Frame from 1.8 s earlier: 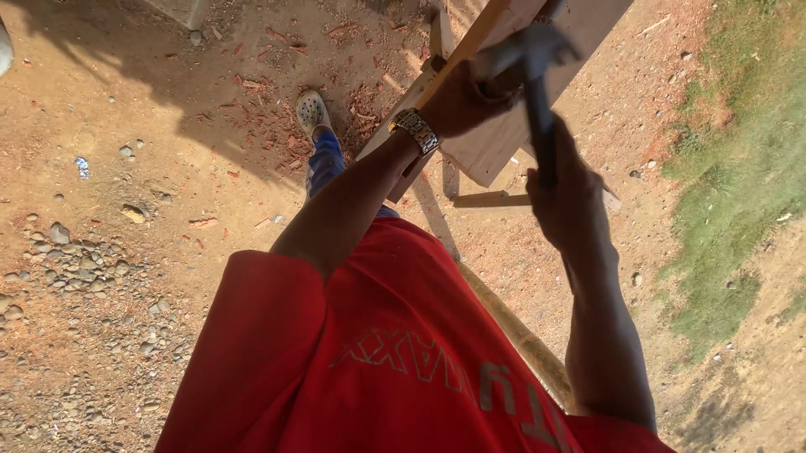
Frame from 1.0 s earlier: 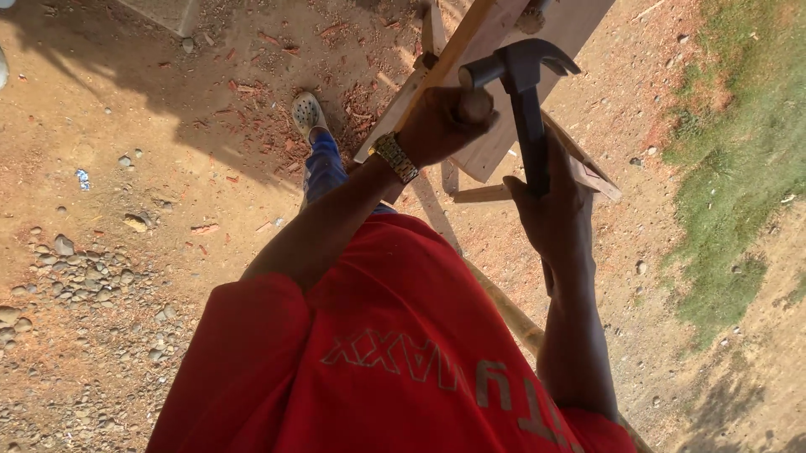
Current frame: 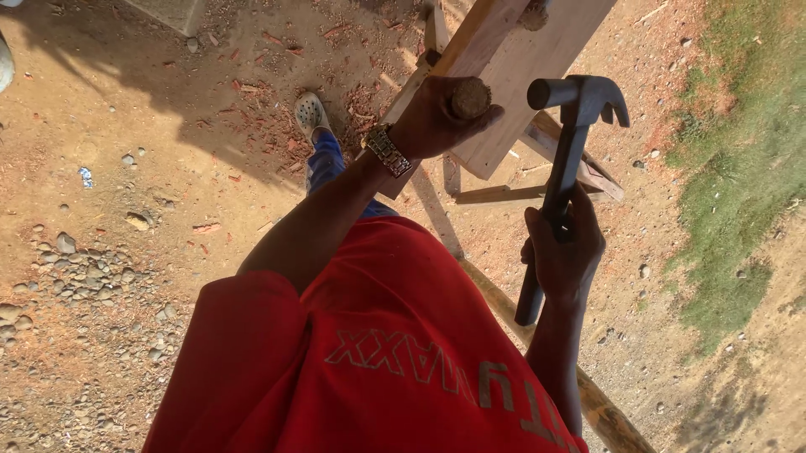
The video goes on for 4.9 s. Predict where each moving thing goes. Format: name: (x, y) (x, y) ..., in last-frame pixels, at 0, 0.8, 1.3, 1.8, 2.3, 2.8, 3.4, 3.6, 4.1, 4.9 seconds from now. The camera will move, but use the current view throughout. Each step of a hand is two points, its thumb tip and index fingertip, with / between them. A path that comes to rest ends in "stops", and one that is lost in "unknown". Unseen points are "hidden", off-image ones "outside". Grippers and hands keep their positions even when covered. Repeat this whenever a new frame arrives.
black claw hammer: (563, 176) (560, 144) (504, 146) (660, 157) (528, 176) (540, 184) (703, 167) (519, 146) (623, 137) (513, 175)
chisel with round wooden handle: (467, 101) (473, 93) (475, 93) (476, 94) (424, 179) (473, 124) (483, 82) (482, 82) (479, 84) (444, 141)
left hand: (500, 116)/(482, 115) (491, 110)/(470, 99) (479, 114)/(474, 96) (492, 113)/(483, 106) (454, 188)/(435, 176) (475, 163)/(455, 154) (503, 100)/(490, 100) (490, 98)/(485, 94) (497, 103)/(482, 112) (468, 162)/(449, 152)
right hand: (528, 213)/(560, 177) (533, 207)/(596, 137) (510, 208)/(538, 143) (589, 185)/(675, 156) (500, 222)/(546, 176) (501, 230)/(556, 186) (622, 175)/(736, 137) (529, 190)/(560, 129) (576, 177)/(660, 122) (497, 237)/(527, 179)

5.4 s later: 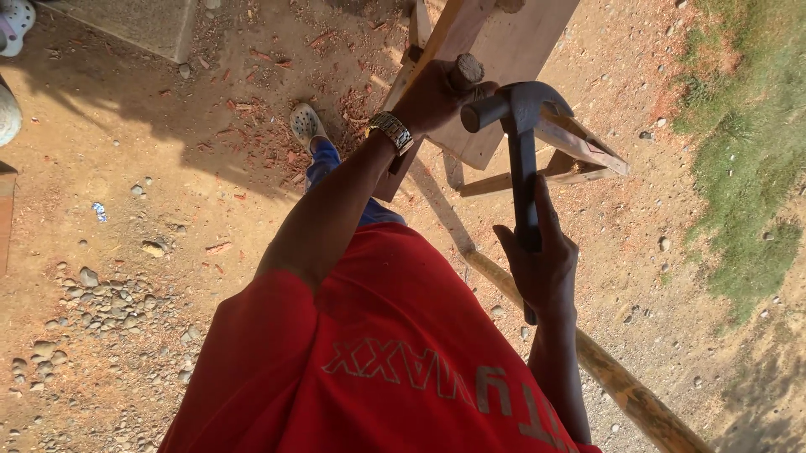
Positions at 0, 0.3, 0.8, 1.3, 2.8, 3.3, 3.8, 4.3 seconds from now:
black claw hammer: (524, 179) (549, 178) (553, 174) (555, 179) (546, 181) (562, 194) (517, 194) (498, 195)
chisel with round wooden handle: (465, 73) (471, 29) (461, 72) (463, 99) (459, 104) (464, 125) (445, 139) hidden
left hand: (493, 93)/(460, 108) (510, 60)/(468, 87) (497, 107)/(478, 101) (493, 119)/(477, 108) (488, 121)/(473, 114) (490, 147)/(472, 137) (473, 156)/(473, 136) (468, 156)/(473, 143)
right hand: (496, 228)/(541, 175) (510, 231)/(562, 180) (514, 228)/(567, 181) (514, 232)/(572, 188) (509, 236)/(561, 191) (514, 247)/(578, 209) (500, 245)/(534, 200) (495, 242)/(521, 196)

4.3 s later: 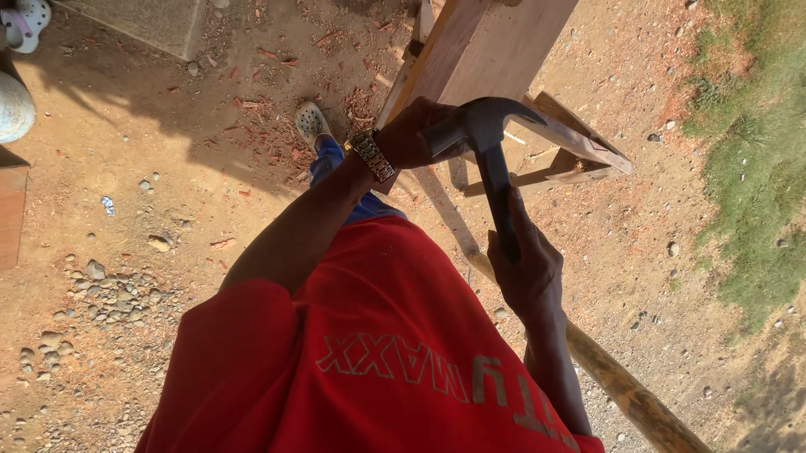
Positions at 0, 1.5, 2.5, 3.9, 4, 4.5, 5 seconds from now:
black claw hammer: (496, 186) (484, 183) (523, 185) (529, 210) (590, 220) (526, 206) (488, 217)
chisel with round wooden handle: hidden hidden (432, 128) (433, 150) (435, 144) (428, 150) (430, 157)
left hand: (466, 146)/(472, 134) (465, 152)/(470, 138) (454, 146)/(448, 133) (462, 162)/(453, 152) (465, 161)/(446, 160) (458, 163)/(448, 156) (446, 173)/(435, 168)
right hand: (493, 234)/(519, 188) (485, 234)/(501, 186) (497, 231)/(543, 190) (506, 250)/(538, 205) (530, 246)/(592, 207) (502, 253)/(535, 199) (490, 260)/(500, 212)

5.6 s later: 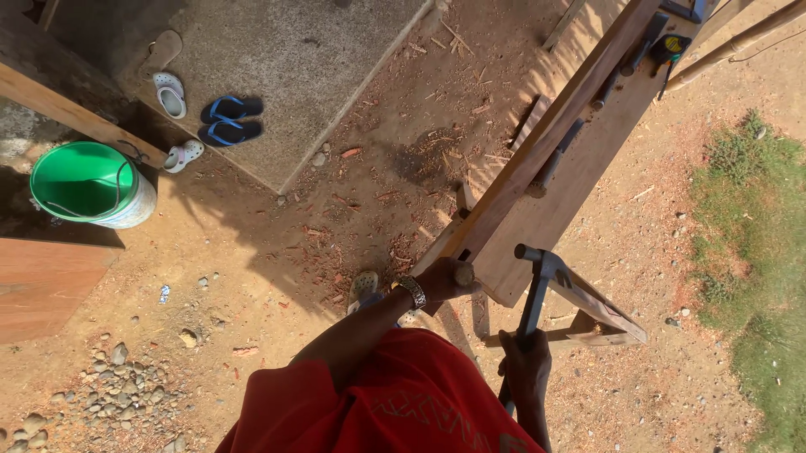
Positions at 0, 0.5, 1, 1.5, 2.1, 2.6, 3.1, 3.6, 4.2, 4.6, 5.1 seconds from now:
black claw hammer: (531, 312) (504, 308) (507, 300) (513, 302) (513, 299) (514, 299) (517, 296) (519, 291) (514, 292) (512, 279) (504, 287)
chisel with round wooden handle: (462, 274) (469, 281) (475, 288) (475, 289) (475, 290) (479, 286) (482, 285) (482, 284) (478, 277) (481, 260) (502, 238)
left hand: (480, 288)/(465, 284) (480, 302)/(466, 293) (483, 310)/(471, 300) (481, 312)/(469, 300) (481, 312)/(470, 298) (484, 308)/(472, 295) (487, 305)/(470, 294) (487, 305)/(471, 292) (490, 298)/(475, 292) (500, 278)/(476, 274) (524, 259)/(495, 257)
right hand: (501, 333)/(515, 336) (480, 319)/(485, 328) (490, 303)/(504, 313) (493, 294)/(524, 320) (498, 291)/(539, 294) (500, 289)/(541, 291) (502, 287)/(543, 290) (504, 286)/(541, 290) (500, 287)/(538, 288) (496, 278)/(536, 279) (489, 287)/(528, 290)

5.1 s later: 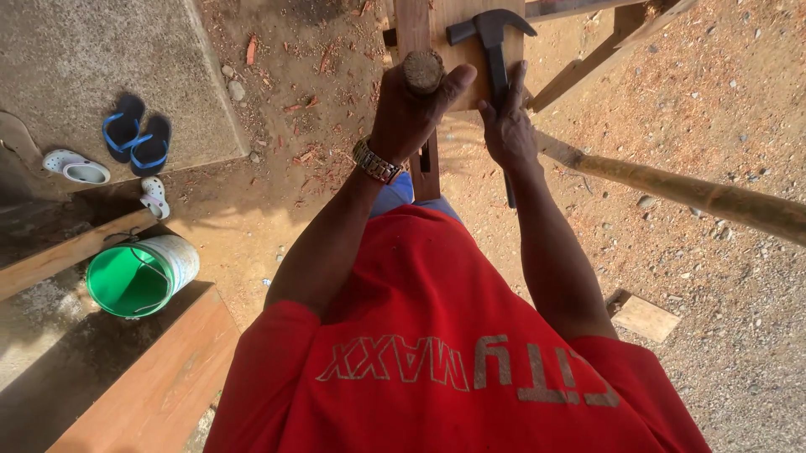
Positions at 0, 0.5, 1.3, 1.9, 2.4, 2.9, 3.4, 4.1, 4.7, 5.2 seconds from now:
black claw hammer: (499, 86) (498, 85) (500, 88) (505, 85) (503, 85) (504, 81) (506, 101) (517, 175) (473, 210) (467, 227)
chisel with round wooden handle: (422, 73) (424, 143) (432, 119) (418, 118) (428, 124) (438, 118) (412, 139) (397, 159) stops
left hand: (467, 76)/(436, 99) (461, 148)/(438, 148) (475, 127)/(449, 127) (464, 126)/(442, 129) (463, 130)/(446, 127) (456, 134)/(457, 102) (453, 150)/(432, 138) (437, 153)/(417, 160) stops
right hand: (481, 103)/(531, 62) (480, 101)/(530, 60) (480, 105)/(531, 64) (486, 102)/(537, 62) (485, 102)/(533, 63) (485, 102)/(532, 61) (492, 121)/(505, 121) (494, 189)/(525, 177) (470, 211)/(483, 192) (471, 221)/(472, 205)

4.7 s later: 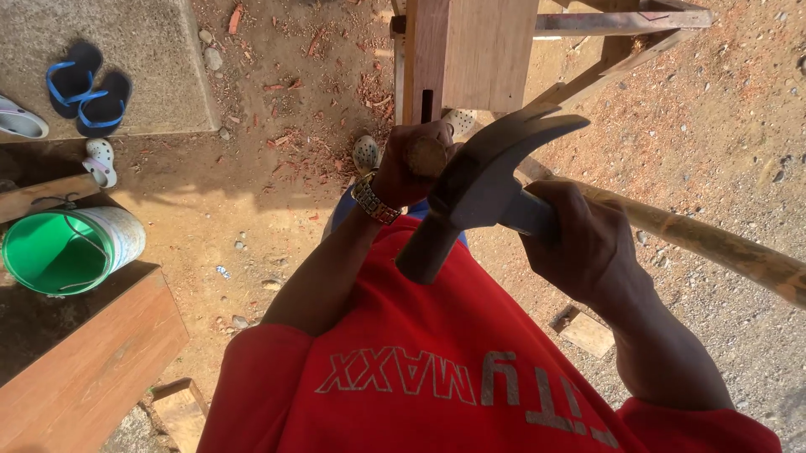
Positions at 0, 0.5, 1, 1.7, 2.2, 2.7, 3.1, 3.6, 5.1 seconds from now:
black claw hammer: (523, 211) (519, 229) (520, 234) (524, 153) (522, 160) (529, 174) (569, 144) (581, 199) (519, 204)
chisel with round wooden handle: (426, 157) (427, 156) (433, 158) hidden hidden (458, 133) (427, 135) (422, 175) (440, 166)
left hand: (459, 151)/(442, 152) (465, 148)/(442, 154) (468, 150)/(446, 151) (491, 144)/(489, 115) (486, 147)/(479, 131) (473, 144)/(467, 132) (469, 121)/(445, 132) (472, 163)/(445, 176) (464, 184)/(455, 170)
right hand: (518, 212)/(535, 193) (522, 222)/(527, 206) (513, 225)/(526, 212) (544, 193)/(548, 177) (537, 198)/(544, 177) (534, 206)/(541, 189) (557, 163)/(583, 164) (557, 196)/(585, 187) (542, 209)/(538, 196)

